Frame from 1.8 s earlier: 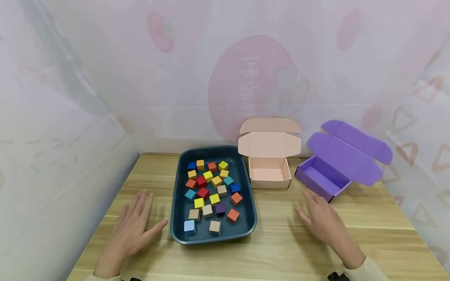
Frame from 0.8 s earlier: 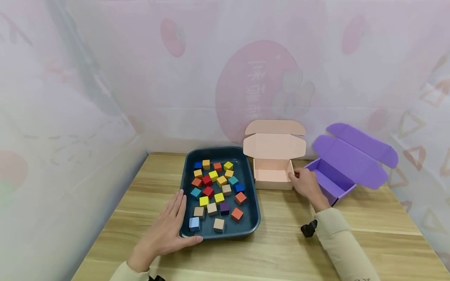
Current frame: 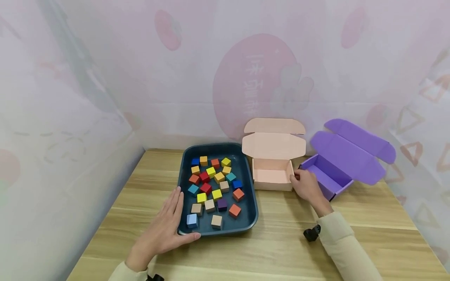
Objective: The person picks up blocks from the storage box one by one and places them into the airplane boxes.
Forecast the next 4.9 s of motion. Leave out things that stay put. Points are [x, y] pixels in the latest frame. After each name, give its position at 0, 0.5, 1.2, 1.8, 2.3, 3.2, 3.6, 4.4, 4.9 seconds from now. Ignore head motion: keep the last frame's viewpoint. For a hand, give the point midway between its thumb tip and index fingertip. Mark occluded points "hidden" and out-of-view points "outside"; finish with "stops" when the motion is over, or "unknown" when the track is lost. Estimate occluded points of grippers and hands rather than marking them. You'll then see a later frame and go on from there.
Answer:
pink cardboard box: [274, 162] [274, 166] [272, 173] stops
right hand: [287, 179] [288, 183] [287, 187] [287, 187] [288, 177] [244, 190] [232, 198] [228, 212] [226, 212]

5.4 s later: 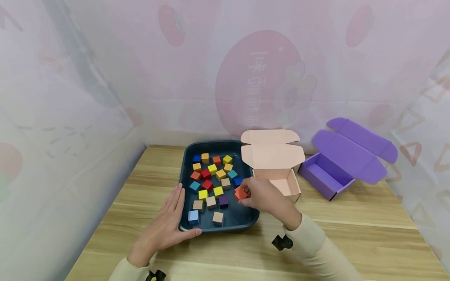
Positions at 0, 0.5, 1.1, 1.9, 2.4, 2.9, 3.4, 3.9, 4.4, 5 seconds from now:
orange block: [242, 194] [260, 181] [263, 184] [261, 183] [260, 182] [259, 179] stops
right hand: [233, 197] [253, 185] [257, 186] [257, 190] [256, 189] [254, 185] [253, 183] [249, 177] [229, 191] [218, 200]

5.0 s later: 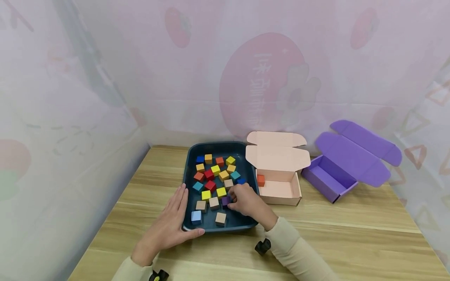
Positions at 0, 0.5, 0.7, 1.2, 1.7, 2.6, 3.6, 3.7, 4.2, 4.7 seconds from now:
purple block: [226, 201] [228, 201] [231, 198] [249, 188] [267, 185] [263, 187] stops
right hand: [221, 201] [222, 201] [225, 199] [245, 189] [262, 188] [258, 190] [255, 188] [255, 188] [253, 181] [232, 200]

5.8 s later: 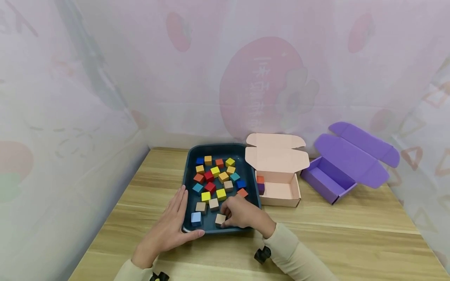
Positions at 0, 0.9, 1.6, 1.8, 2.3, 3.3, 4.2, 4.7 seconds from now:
plain wooden block: [221, 220] [239, 203] [268, 186] [269, 186] [266, 190] [263, 194] [263, 196] hidden
right hand: [215, 221] [234, 205] [262, 189] [264, 188] [261, 191] [262, 195] [258, 192] [233, 187]

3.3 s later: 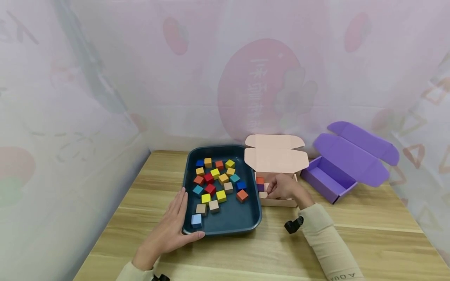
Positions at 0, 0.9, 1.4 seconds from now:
right hand: [262, 196] [257, 193] [231, 188]

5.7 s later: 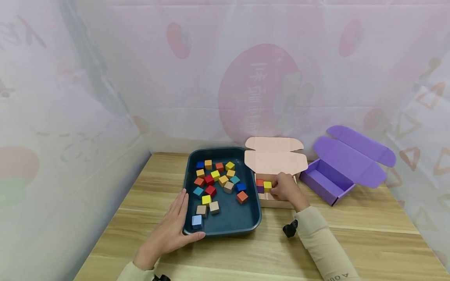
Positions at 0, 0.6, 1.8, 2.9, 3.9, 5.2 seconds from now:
orange block: [242, 197] [242, 197] [242, 197] [241, 198] [240, 198] [261, 184]
right hand: [267, 193] [267, 192] [242, 181] [233, 194] [233, 194] [255, 185]

